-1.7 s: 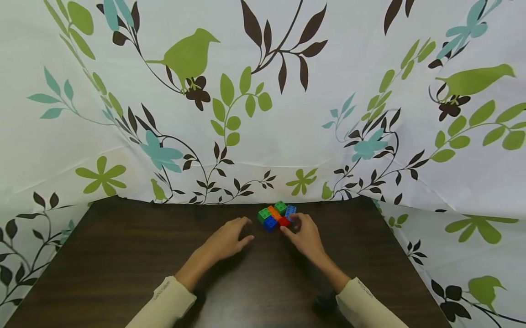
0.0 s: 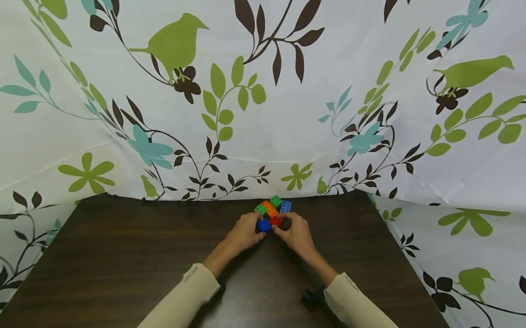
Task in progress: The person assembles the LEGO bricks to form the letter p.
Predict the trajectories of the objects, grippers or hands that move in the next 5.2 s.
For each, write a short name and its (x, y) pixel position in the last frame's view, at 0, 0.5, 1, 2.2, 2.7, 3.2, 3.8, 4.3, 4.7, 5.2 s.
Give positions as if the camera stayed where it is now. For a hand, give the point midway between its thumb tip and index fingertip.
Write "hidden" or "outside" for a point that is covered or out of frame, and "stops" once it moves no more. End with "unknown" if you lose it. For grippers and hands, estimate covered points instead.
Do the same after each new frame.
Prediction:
dark blue square brick: (264, 226) (258, 232) (252, 237) (240, 241) (238, 240) (236, 241) (238, 244) stops
red square brick: (275, 221) (273, 223) (274, 224) (261, 226) (250, 227) (242, 230) (238, 232) stops
left hand: (262, 232) (255, 240) (249, 244) (235, 249) (233, 248) (232, 248) (232, 248) (232, 247) stops
right hand: (273, 225) (272, 226) (273, 226) (259, 228) (248, 229) (240, 232) (237, 232) stops

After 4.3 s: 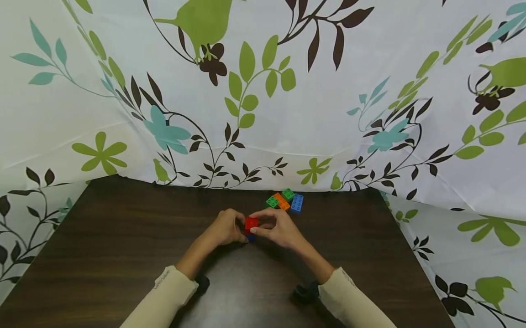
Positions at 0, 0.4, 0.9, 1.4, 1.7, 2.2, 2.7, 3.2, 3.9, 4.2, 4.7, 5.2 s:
long orange brick: (281, 201) (281, 201) (281, 201) (281, 201) (281, 201) (282, 202) (284, 206) (285, 208) (286, 214) (288, 214) (286, 215) (280, 217)
left hand: (244, 239) (244, 239) (244, 235) (245, 229) (250, 227) stops
right hand: (247, 227) (248, 227) (247, 227) (264, 214) (272, 212) (281, 206) (281, 210) (283, 211) (285, 218) (288, 217) (288, 217) (281, 219)

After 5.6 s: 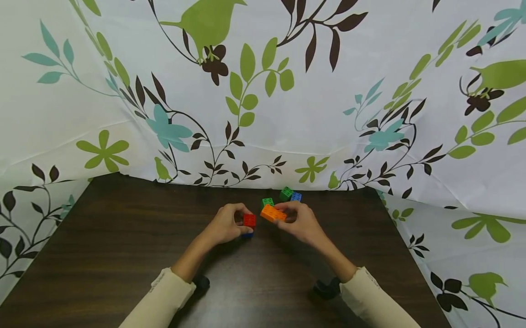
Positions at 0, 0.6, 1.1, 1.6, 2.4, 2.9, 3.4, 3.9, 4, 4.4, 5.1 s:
long orange brick: (273, 215) (262, 215) (257, 216) stops
right hand: (273, 218) (260, 217) (256, 218) (256, 220) (256, 219) (254, 220) (253, 220) (253, 217) (259, 210) (278, 205) (273, 204)

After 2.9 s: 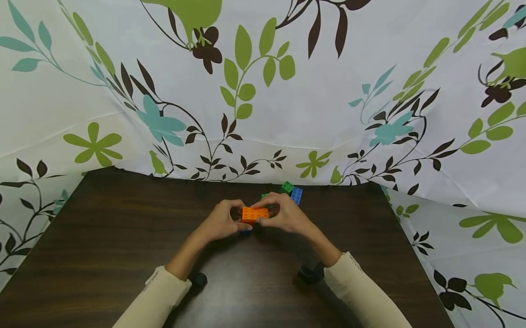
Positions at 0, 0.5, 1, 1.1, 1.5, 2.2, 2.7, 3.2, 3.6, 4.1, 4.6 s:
right hand: (253, 217) (252, 217) (252, 215) (258, 208) (278, 202) (273, 200) (267, 200) (266, 200) (267, 200) (270, 199) (271, 195)

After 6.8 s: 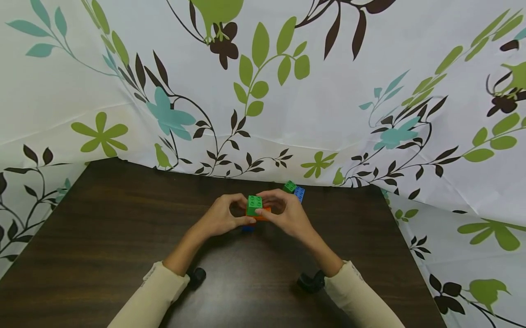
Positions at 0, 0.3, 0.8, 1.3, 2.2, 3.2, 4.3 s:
right hand: (254, 206) (254, 209) (252, 210) (253, 209) (274, 199) (290, 188) (289, 186)

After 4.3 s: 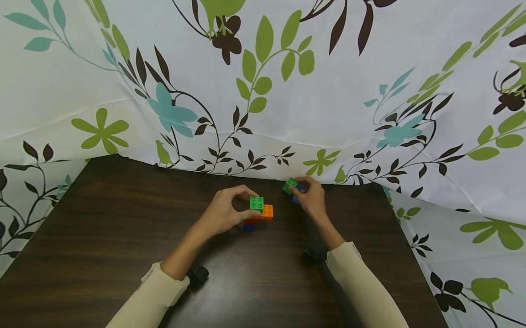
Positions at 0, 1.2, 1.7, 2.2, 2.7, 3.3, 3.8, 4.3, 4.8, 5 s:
green square brick: (290, 186) (285, 190) (282, 195) (277, 203) stops
right hand: (291, 184) (286, 190) (284, 195) (279, 204) (277, 207) (275, 208) (274, 208) (279, 200) (291, 194) (296, 191)

